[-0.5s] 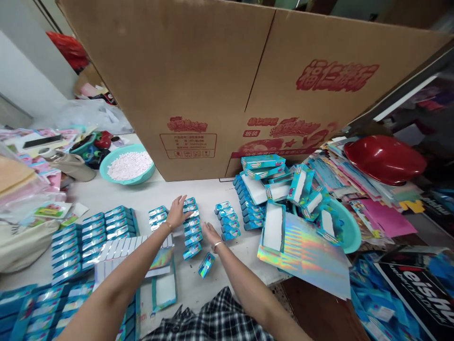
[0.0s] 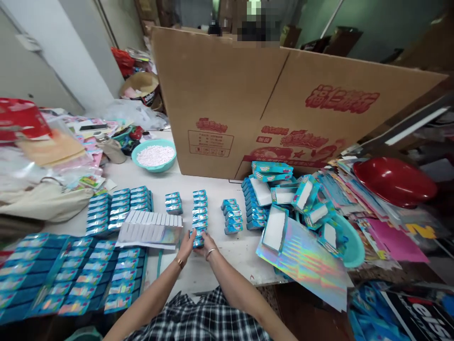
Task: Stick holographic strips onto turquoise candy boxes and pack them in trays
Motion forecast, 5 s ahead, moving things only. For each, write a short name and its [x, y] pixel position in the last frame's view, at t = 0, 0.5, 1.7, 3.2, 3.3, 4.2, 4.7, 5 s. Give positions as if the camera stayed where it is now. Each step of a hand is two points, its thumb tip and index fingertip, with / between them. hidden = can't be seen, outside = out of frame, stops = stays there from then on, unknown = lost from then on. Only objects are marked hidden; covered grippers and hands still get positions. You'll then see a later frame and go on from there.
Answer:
holographic sticker sheet with white backing: [150, 229] [158, 233] [196, 304] [184, 285] [183, 285] [189, 278] [192, 289] [195, 307]
left hand: [197, 231]/[193, 231] [151, 237]/[159, 221] [237, 255]/[217, 260] [228, 237]/[218, 243] [225, 234]/[217, 241] [229, 228]/[219, 235] [233, 235]/[220, 245] [234, 244]/[220, 253]
right hand: [205, 229]/[201, 232] [215, 254]/[213, 258] [252, 276]/[236, 260] [242, 274]/[228, 254] [240, 274]/[226, 253] [236, 266]/[230, 241] [241, 270]/[236, 246] [246, 275]/[240, 258]

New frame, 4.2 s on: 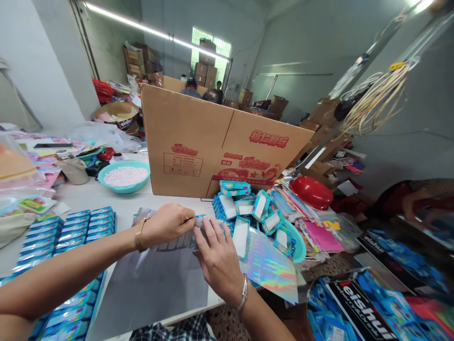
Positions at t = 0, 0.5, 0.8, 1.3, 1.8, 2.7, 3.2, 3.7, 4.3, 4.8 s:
holographic sticker sheet with white backing: [157, 275] [160, 282] [161, 293] [158, 300] [161, 301] [158, 298] [159, 296] [164, 290] [168, 286] [178, 285]
holographic strip: hidden hidden hidden hidden hidden hidden hidden [220, 236] [220, 228] [220, 204]
left hand: [193, 220]/[186, 228] [195, 222]/[185, 231] [195, 225]/[185, 234] [198, 230]/[186, 236] [203, 232]/[191, 236] [200, 232]/[187, 241] [201, 231]/[189, 240] [202, 228]/[191, 236] [197, 222]/[188, 229] [189, 232]/[185, 239]
right hand: [198, 250]/[194, 228] [201, 250]/[197, 229] [204, 248]/[199, 236] [204, 241]/[200, 234] [212, 234]/[211, 242] [218, 248]/[209, 249] [214, 257]/[208, 250] [229, 241]/[233, 219] [225, 241]/[230, 223] [219, 229]/[222, 211]

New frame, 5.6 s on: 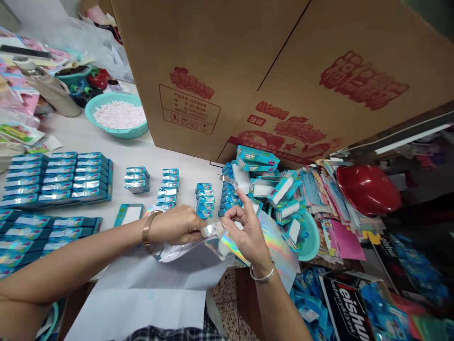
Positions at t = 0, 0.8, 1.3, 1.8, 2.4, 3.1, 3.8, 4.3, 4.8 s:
holographic sticker sheet with white backing: [162, 279] [203, 229] [195, 217] [185, 239] [168, 229] [138, 198] [77, 115] [137, 190] [146, 185]
holographic strip: [228, 180] [218, 150] [215, 149] [205, 169] [239, 161] [239, 200] [242, 187] [237, 196] [217, 196]
holographic strip: hidden hidden [205, 211] [196, 230] [220, 193] [228, 212] [227, 199] [226, 209] [202, 216]
left hand: [203, 235]/[199, 242] [203, 257]/[187, 204] [205, 239]/[209, 231] [177, 274]/[187, 274] [131, 241]/[142, 216] [87, 231]/[78, 217] outside [139, 214]/[137, 207] [179, 221]/[194, 227]
right hand: [224, 218]/[238, 188] [219, 218]/[233, 169] [215, 219]/[239, 162] [200, 229]/[221, 178] [230, 199]/[249, 167] [229, 211]/[242, 201] [232, 202]/[247, 192] [228, 208]/[240, 200] [209, 210]/[221, 198]

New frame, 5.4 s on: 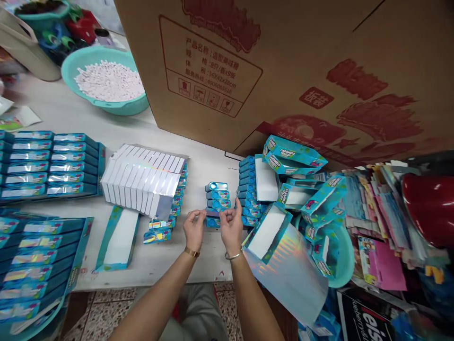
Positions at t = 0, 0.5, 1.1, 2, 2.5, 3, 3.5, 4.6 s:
holographic strip: [237, 193] [234, 192] [237, 205] [212, 224] [211, 222] [212, 223] [212, 223] hidden
left hand: [204, 212]/[205, 214] [206, 210]/[207, 210] [198, 207]/[196, 204] [205, 222]/[206, 220] [205, 220]/[205, 219] [198, 230]/[197, 226] [122, 219]/[126, 218] unknown
right hand: [223, 212]/[237, 199] [223, 210]/[234, 197] [235, 213]/[238, 204] [221, 224]/[220, 228] [220, 222]/[218, 225] [230, 224]/[237, 220] [162, 209]/[169, 208] unknown

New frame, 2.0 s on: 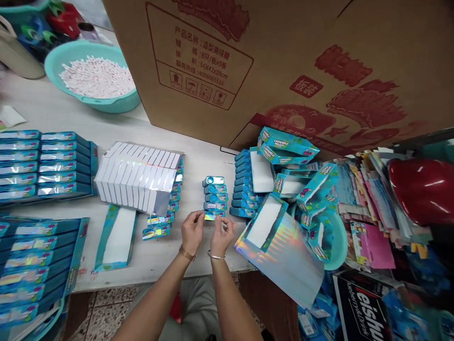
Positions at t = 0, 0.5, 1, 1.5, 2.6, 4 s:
holographic sticker sheet with white backing: [138, 176] [138, 176] [138, 176] [140, 181] outside outside
left hand: [203, 215]/[204, 214] [203, 213]/[203, 213] [196, 223]/[195, 220] [118, 216]/[122, 216] unknown
right hand: [219, 216]/[218, 221] [218, 214]/[216, 218] [228, 216]/[235, 212] [159, 204]/[166, 203] unknown

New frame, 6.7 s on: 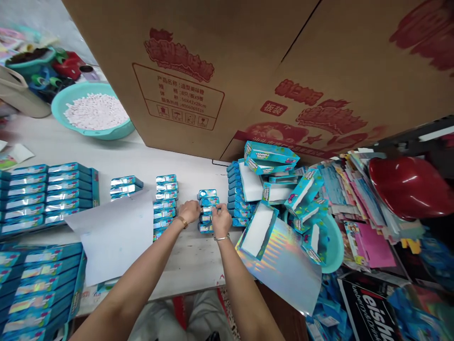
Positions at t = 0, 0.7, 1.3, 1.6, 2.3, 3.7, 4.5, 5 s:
holographic sticker sheet with white backing: [117, 237] [117, 237] [117, 237] [117, 237] [117, 237] [179, 267] outside outside
holographic strip: [207, 208] [216, 225] [204, 203] [205, 202] [206, 200] hidden hidden hidden
left hand: [200, 208]/[200, 212] [211, 228]/[211, 225] [200, 202]/[199, 208] [200, 200]/[199, 205] [198, 207]/[199, 209] outside unknown
right hand: [215, 208]/[216, 208] [230, 208]/[225, 212] [213, 200]/[215, 195] [213, 199]/[214, 195] [218, 199]/[218, 191] outside/[265, 317] unknown

